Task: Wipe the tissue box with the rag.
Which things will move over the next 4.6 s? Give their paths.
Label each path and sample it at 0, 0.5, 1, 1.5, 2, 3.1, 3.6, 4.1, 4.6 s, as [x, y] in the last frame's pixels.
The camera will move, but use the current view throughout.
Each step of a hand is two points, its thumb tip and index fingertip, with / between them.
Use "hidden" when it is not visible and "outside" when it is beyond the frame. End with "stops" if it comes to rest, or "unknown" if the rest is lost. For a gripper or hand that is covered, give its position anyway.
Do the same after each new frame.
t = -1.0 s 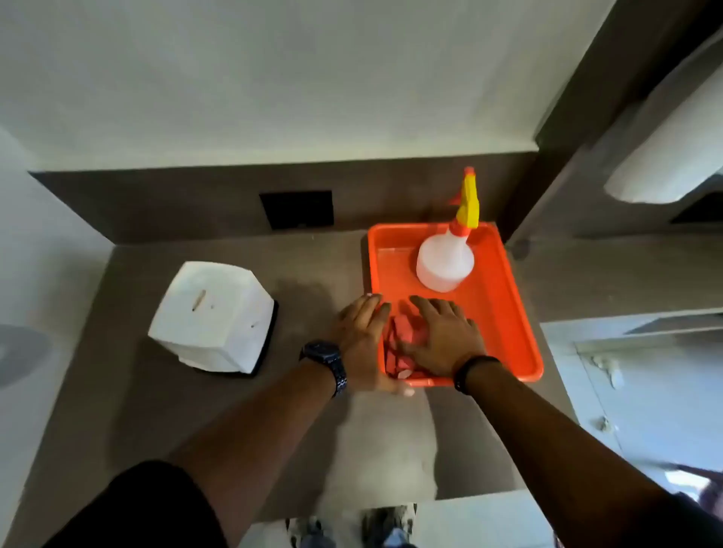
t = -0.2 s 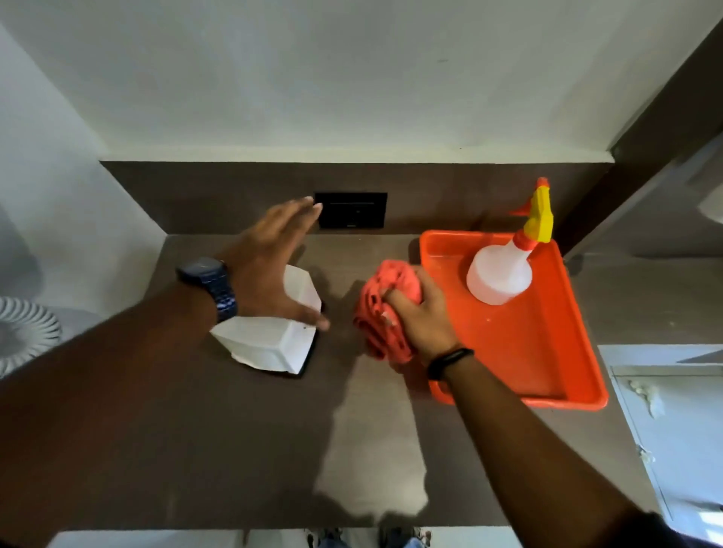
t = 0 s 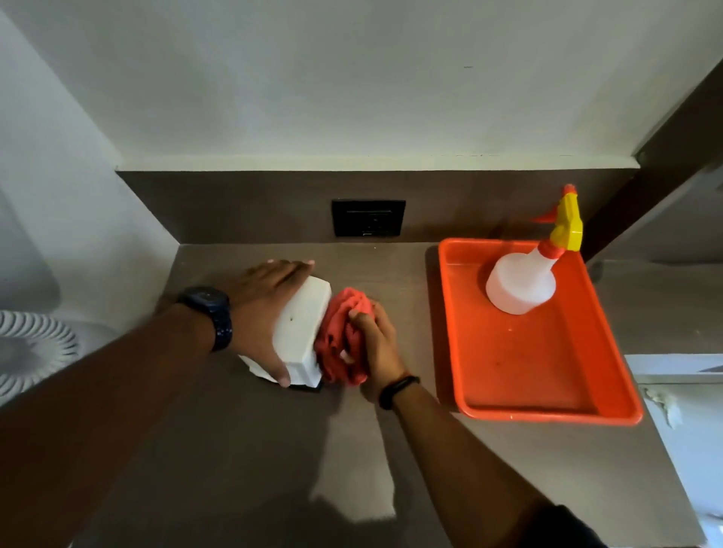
red rag: [342, 336] [322, 328] [336, 307] [329, 306] [325, 314] [336, 293] [345, 322] [304, 303] [301, 307]
white tissue box: [291, 333] [283, 330] [289, 331] [289, 330] [292, 330] [303, 330] [273, 337] [306, 358] [311, 359]
left hand: [292, 382]/[310, 258] [302, 366]/[308, 269] [308, 366]/[309, 272] [311, 365]/[310, 277] [310, 365]/[312, 280] [321, 358]/[317, 285] [287, 374]/[260, 263] [339, 370]/[260, 250] [336, 373]/[258, 250]
right hand: [343, 313]/[343, 301] [334, 299]/[324, 280] [351, 283]/[334, 283] [342, 281]/[333, 278] [342, 291]/[329, 275] [338, 273]/[333, 267] [370, 289]/[327, 287] [291, 300]/[303, 271] [287, 308]/[298, 282]

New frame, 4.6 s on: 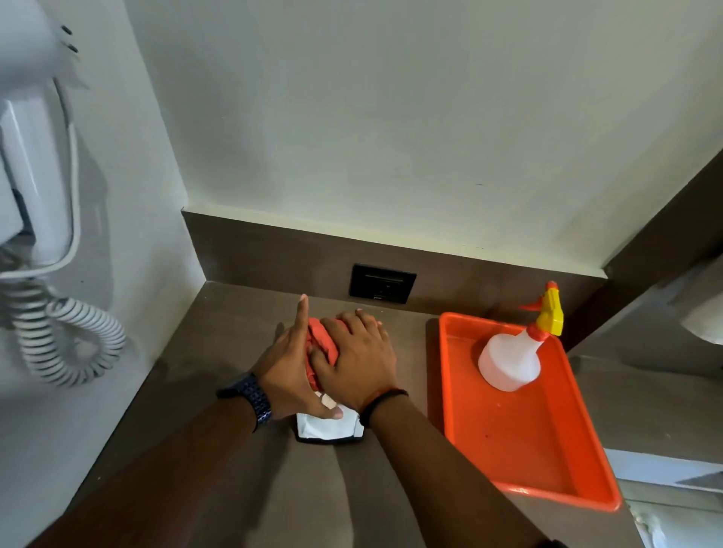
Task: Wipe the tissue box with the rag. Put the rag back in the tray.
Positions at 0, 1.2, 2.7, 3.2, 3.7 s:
red rag: [322, 348] [340, 362] [352, 359] [505, 378] [476, 428]
white tissue box: [329, 393] [333, 388] [337, 387] [342, 384] [342, 384]
left hand: [345, 414]/[301, 291] [343, 420]/[332, 322] [343, 416]/[343, 333] [399, 411]/[371, 306] [495, 490]/[470, 382]
right hand: [312, 346]/[321, 326] [338, 366]/[342, 339] [346, 363]/[348, 336] [500, 380]/[504, 362] [468, 428]/[472, 397]

